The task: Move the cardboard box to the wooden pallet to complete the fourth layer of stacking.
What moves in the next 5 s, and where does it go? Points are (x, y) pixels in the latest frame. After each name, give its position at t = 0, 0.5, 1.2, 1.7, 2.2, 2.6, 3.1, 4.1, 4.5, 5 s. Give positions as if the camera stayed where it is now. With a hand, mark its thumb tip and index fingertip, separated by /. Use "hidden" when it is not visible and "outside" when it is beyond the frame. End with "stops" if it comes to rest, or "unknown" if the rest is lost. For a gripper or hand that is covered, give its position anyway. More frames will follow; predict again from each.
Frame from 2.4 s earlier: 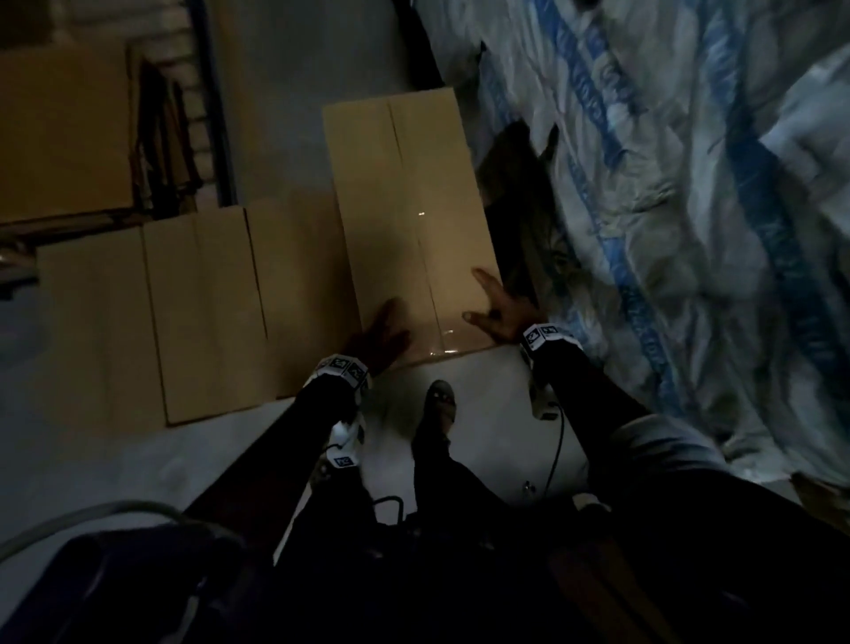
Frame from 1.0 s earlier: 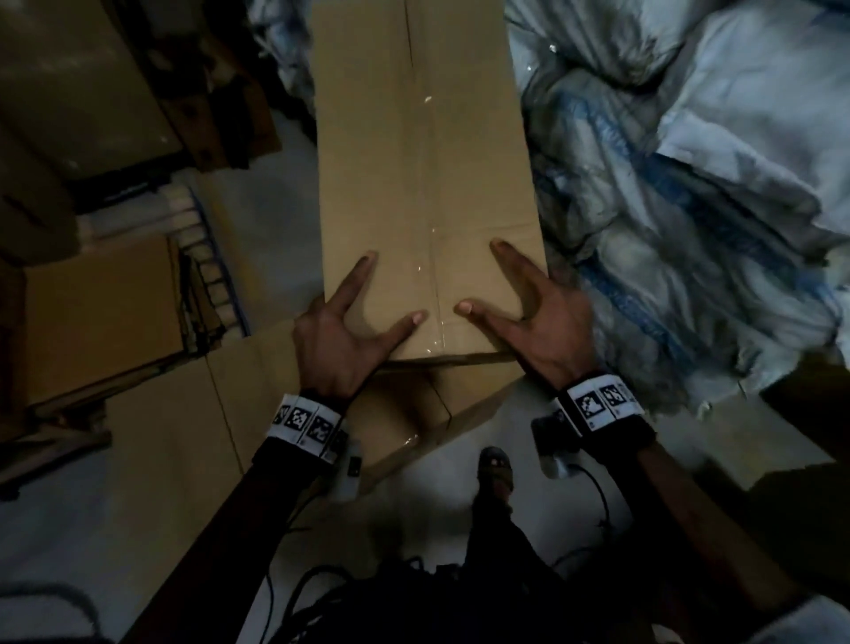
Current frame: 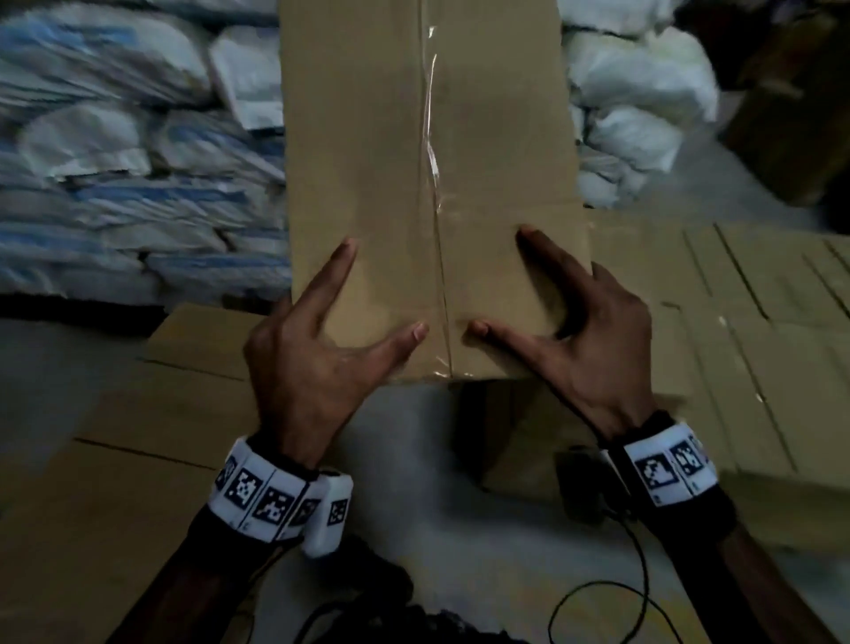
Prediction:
taped brown cardboard box: (433, 166) (820, 265) outside (765, 283) (678, 296) (662, 315) (655, 320) stops
left hand: (419, 328)/(347, 247) outside outside outside (834, 356)/(772, 311) (774, 370)/(727, 326) (740, 392)/(704, 334) (690, 412)/(663, 338) stops
right hand: (478, 329)/(529, 231) outside outside outside outside (815, 366)/(809, 338) (794, 386)/(796, 349) (803, 426)/(792, 373) (810, 421)/(804, 378) (815, 425)/(812, 379)

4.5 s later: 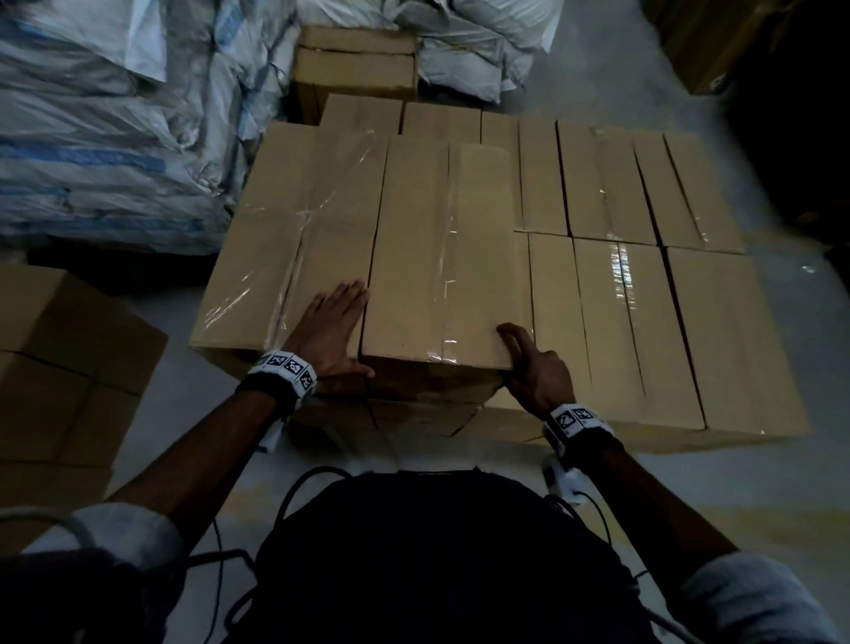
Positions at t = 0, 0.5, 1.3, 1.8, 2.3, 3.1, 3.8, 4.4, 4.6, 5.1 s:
left hand: (376, 373)/(364, 288) (379, 375)/(365, 289) (377, 377)/(365, 288) (365, 377)/(354, 288) (375, 378)/(361, 288) (400, 376)/(365, 295) (180, 448)/(171, 416) outside outside outside
right hand: (501, 372)/(502, 326) (502, 378)/(505, 329) (481, 332)/(519, 309) (469, 338)/(505, 306) (478, 341)/(513, 308) (465, 347)/(490, 299) (174, 435)/(176, 381) outside outside outside

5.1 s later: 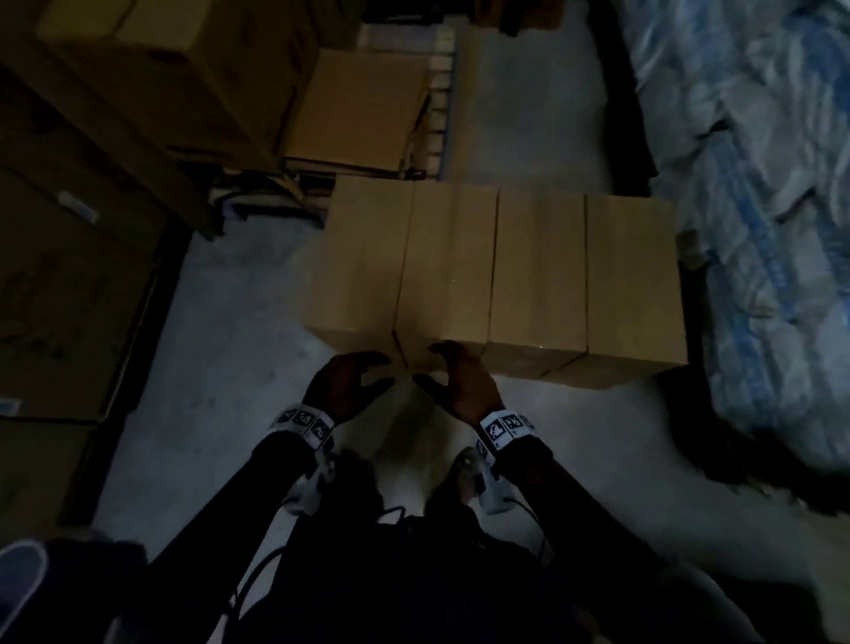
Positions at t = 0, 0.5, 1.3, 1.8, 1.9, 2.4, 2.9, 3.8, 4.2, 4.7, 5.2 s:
taped brown cardboard box: (361, 255) (361, 255) (361, 255) (351, 267) (351, 268) (350, 266) (307, 181) (550, 269) hidden hidden hidden
left hand: (392, 380)/(389, 360) (295, 358)/(290, 337) (331, 319)/(317, 314) (320, 349)/(312, 343) (321, 346)/(321, 332) (325, 323)/(309, 297) (268, 273)/(241, 234) (151, 631)/(168, 363) unknown
right hand: (418, 377)/(431, 349) (338, 344)/(364, 332) (356, 328)/(382, 311) (348, 350)/(374, 327) (348, 351)/(372, 324) (336, 321)/(369, 299) (280, 262)/(328, 227) outside unknown

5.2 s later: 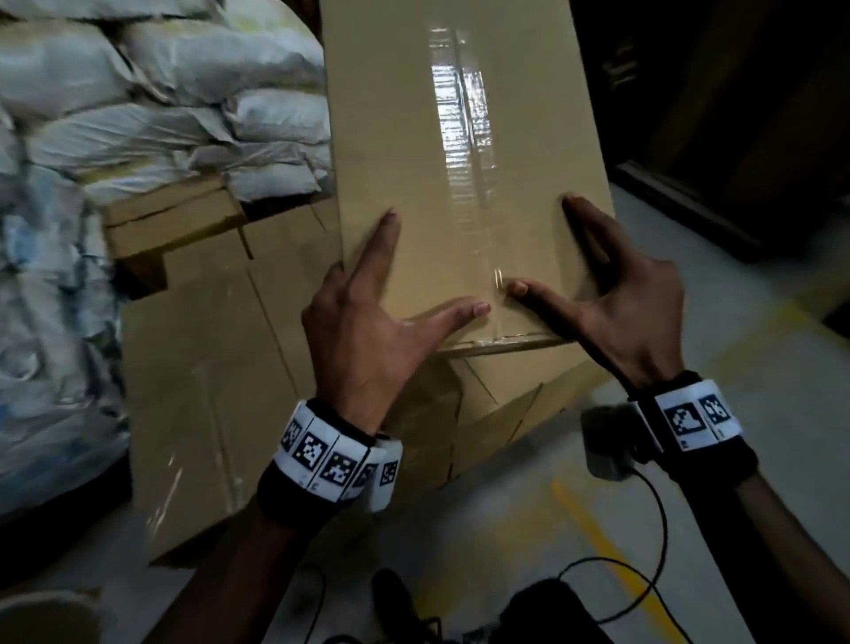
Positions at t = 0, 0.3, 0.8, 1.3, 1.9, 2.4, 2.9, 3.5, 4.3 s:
taped brown cardboard box: (465, 153) (494, 163) (428, 248) (416, 288) (409, 309) (410, 305) (413, 300) (410, 295) (408, 292)
left hand: (488, 305)/(393, 211) (579, 248)/(503, 184) (577, 271)/(494, 250) (532, 312)/(465, 302) (500, 359)/(467, 343) (486, 402)/(437, 345) (475, 403)/(436, 347) (465, 401)/(430, 350) (465, 399)/(430, 350)
right hand: (519, 280)/(578, 191) (606, 229)/(644, 166) (589, 260)/(584, 216) (554, 301)/(547, 264) (536, 319)/(530, 288) (569, 358)/(538, 298) (565, 354)/(531, 297) (563, 352)/(528, 295) (562, 350)/(526, 292)

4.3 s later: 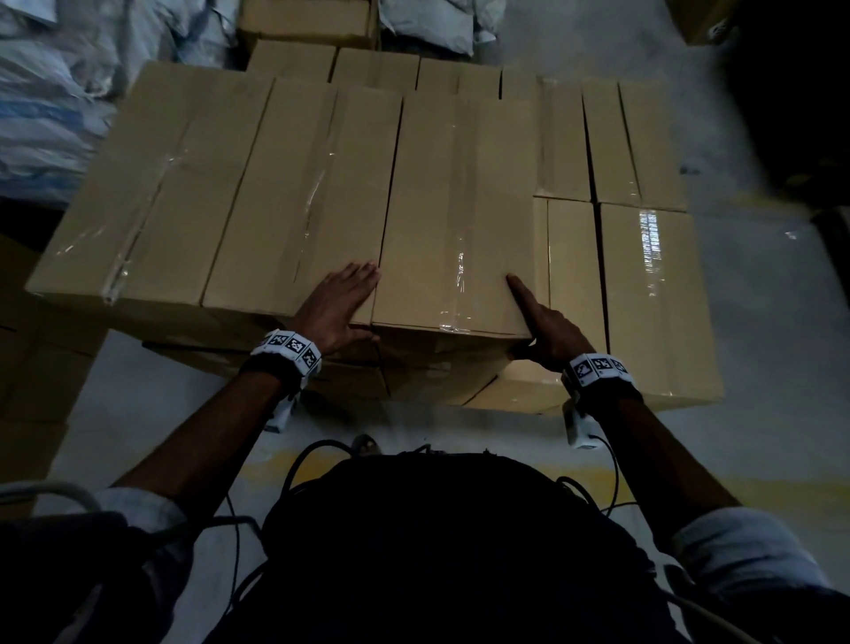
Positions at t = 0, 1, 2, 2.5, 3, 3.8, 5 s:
taped brown cardboard box: (460, 210) (442, 192) (442, 192) hidden hidden hidden hidden
left hand: (376, 337)/(374, 269) (360, 359)/(345, 307) outside outside outside outside outside
right hand: (511, 357)/(511, 271) (424, 332)/(440, 275) outside outside outside outside outside

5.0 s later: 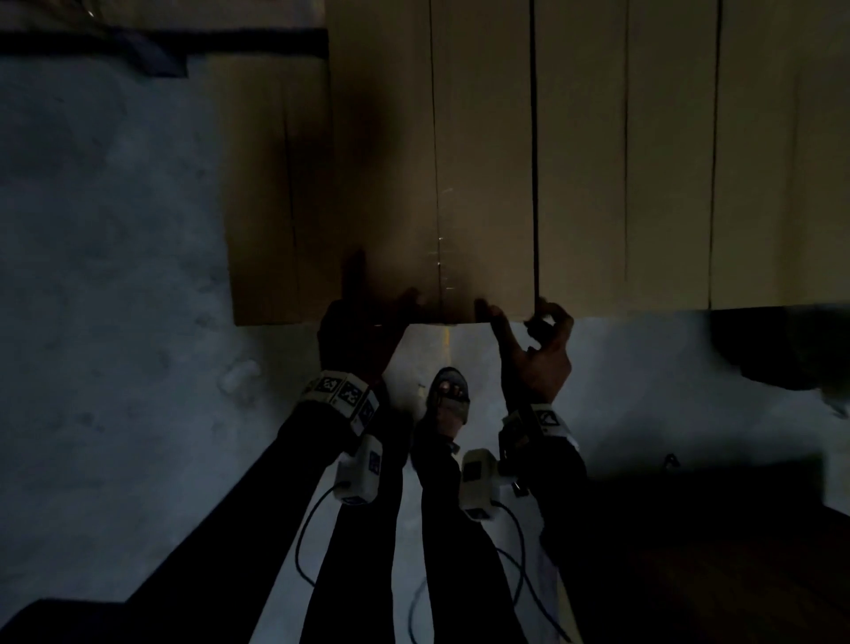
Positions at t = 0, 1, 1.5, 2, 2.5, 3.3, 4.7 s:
taped brown cardboard box: (434, 146) (416, 124) outside hidden hidden hidden hidden
left hand: (415, 293)/(355, 277) (395, 271)/(336, 200) (449, 268)/outside unknown
right hand: (491, 307)/(536, 302) (430, 253)/(492, 192) unknown

